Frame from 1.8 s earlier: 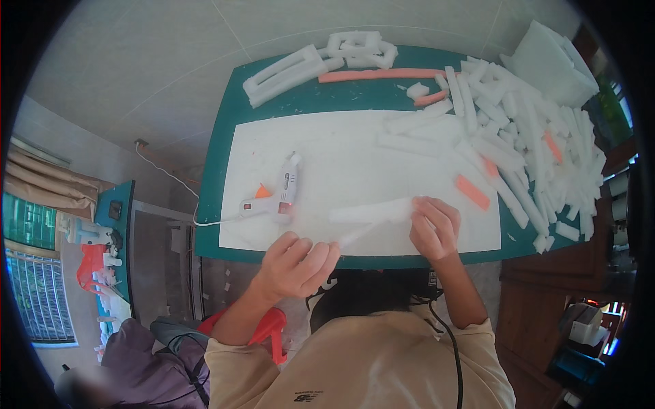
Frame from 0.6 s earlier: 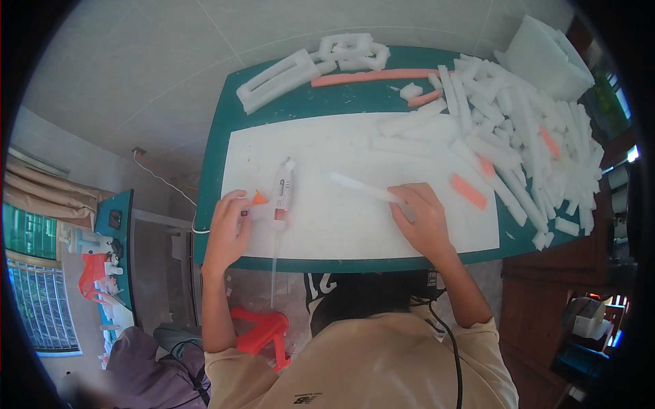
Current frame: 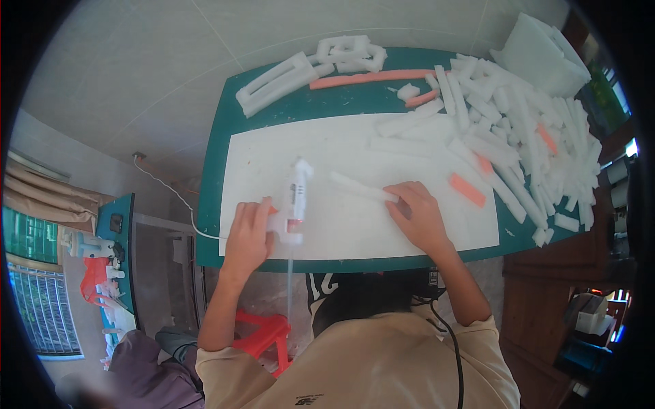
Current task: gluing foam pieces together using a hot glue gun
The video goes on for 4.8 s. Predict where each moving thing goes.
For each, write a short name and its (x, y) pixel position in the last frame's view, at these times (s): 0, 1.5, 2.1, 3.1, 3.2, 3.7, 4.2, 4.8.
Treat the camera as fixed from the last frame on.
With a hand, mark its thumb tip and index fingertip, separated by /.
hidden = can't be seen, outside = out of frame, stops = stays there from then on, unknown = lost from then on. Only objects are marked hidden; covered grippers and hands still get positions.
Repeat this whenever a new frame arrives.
white hot glue gun: (296, 207) (338, 234) (340, 234) (272, 193) stops
long white foam strip: (364, 189) hidden (363, 194) (358, 198) (358, 200) (358, 211) (371, 184) (360, 181)
thin white foam sliver: hidden hidden hidden hidden hidden (337, 214) (302, 206) (278, 107)
left hand: (265, 230)/(270, 199) (301, 244)/(316, 222) (301, 244)/(317, 222) (250, 222)/(252, 195) (262, 220)/(262, 194) (330, 225)/(328, 214) (289, 219)/(288, 204) (267, 196)/(268, 188)

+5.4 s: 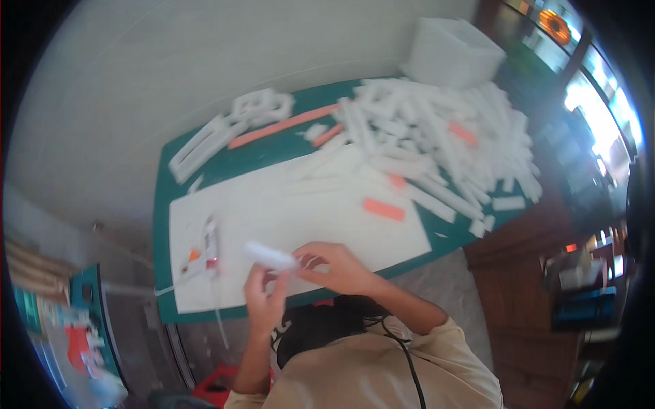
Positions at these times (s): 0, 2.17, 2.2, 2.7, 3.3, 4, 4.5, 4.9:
long white foam strip: (272, 257) (302, 248) stops
small white foam block: hidden hidden hidden hidden hidden (428, 117) (295, 245) (304, 247)
small white foam block: hidden hidden hidden hidden hidden hidden (323, 242) (335, 248)
left hand: (281, 270)/(278, 261) (270, 284)/(271, 278) (270, 284)/(272, 278) (272, 288)/(274, 280) (286, 285)/(289, 278) (274, 285)/(275, 277) (298, 252)/(295, 227) (312, 259)/(307, 233)
right hand: (302, 274)/(295, 258) (427, 138)/(419, 127) (426, 140)/(416, 128) (416, 129)/(410, 120) (406, 148)/(408, 139) (409, 124)/(414, 116) (331, 258)/(323, 234) (333, 260)/(330, 232)

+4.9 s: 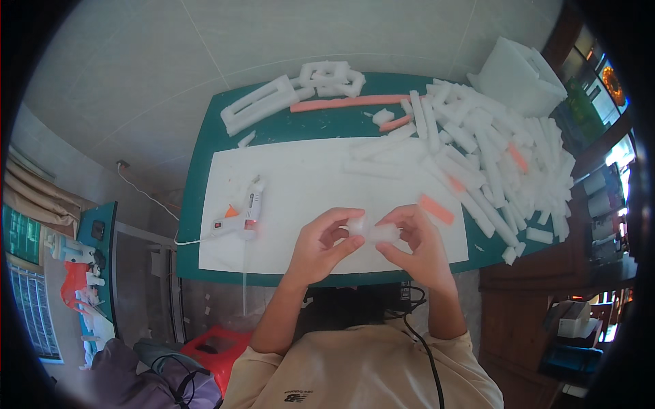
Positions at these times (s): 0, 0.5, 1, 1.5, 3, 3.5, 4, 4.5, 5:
white hot glue gun: (252, 209) (252, 209) (252, 209) (252, 209) (252, 209) (252, 209) (254, 210) (259, 226) (287, 237)
small white foam block: (357, 226) (353, 226) (355, 231) (358, 229) (299, 230) (296, 228) (296, 228) (296, 228) hidden
small white foam block: (385, 233) (376, 226) (373, 233) (375, 233) (379, 214) (374, 214) hidden hidden hidden
left hand: (360, 239)/(360, 213) (358, 243)/(354, 213) (359, 243)/(357, 214) (361, 239)/(361, 213) (298, 243)/(297, 220) (295, 242)/(293, 216) (234, 237)/(237, 214) (234, 247)/(238, 227) (257, 253)/(259, 236)
right hand: (380, 245)/(384, 217) (375, 242)/(376, 215) (369, 249)/(370, 220) (375, 234)/(372, 218) (384, 220)/(374, 198) (373, 217)/(361, 197) (373, 228)/(362, 212) (373, 227)/(365, 209) (308, 233)/(317, 214)

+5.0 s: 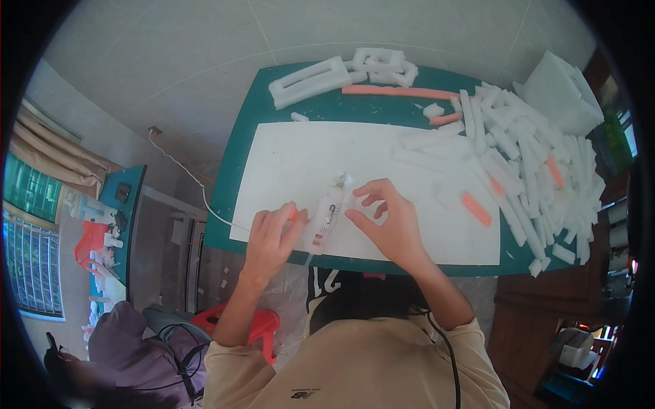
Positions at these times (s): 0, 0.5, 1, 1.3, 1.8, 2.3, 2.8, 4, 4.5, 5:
white hot glue gun: (326, 217) (329, 225) (330, 228) (335, 230) (338, 230) (344, 232) (343, 235) (328, 235) (336, 230) (335, 229)
tiny white foam scrap: hidden hidden hidden hidden hidden hidden hidden (368, 207) (372, 200) (372, 193)
left hand: (294, 230)/(300, 212) (294, 238)/(306, 221) (295, 236)/(307, 224) (300, 232)/(312, 221) (303, 232)/(316, 222) (310, 233)/(321, 224) (307, 240)/(322, 228) (279, 246)/(310, 228) (290, 242)/(315, 225) (293, 242)/(317, 221)
right hand: (352, 215)/(363, 197) (363, 202)/(371, 193) (388, 192)/(387, 181) (373, 209)/(367, 199) (371, 208)/(367, 200) (374, 207)/(370, 205) (368, 205)/(367, 204) (370, 207)/(361, 201) (382, 198)/(370, 194) (381, 190)/(369, 189)

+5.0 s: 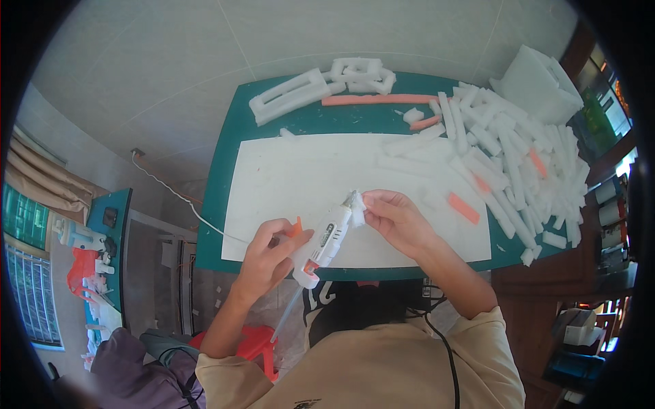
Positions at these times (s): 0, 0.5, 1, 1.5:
white hot glue gun: (326, 240) (331, 233) (318, 208) (322, 211)
tiny white foam scrap: (360, 202) (360, 202) (364, 188) hidden
left hand: (285, 257)/(308, 235) (291, 255)/(312, 229) (284, 239)/(299, 208) (288, 240)/(303, 213)
right hand: (369, 199)/(357, 199) (369, 201)/(358, 200) (370, 188)/(361, 188) (356, 200)/(351, 183)

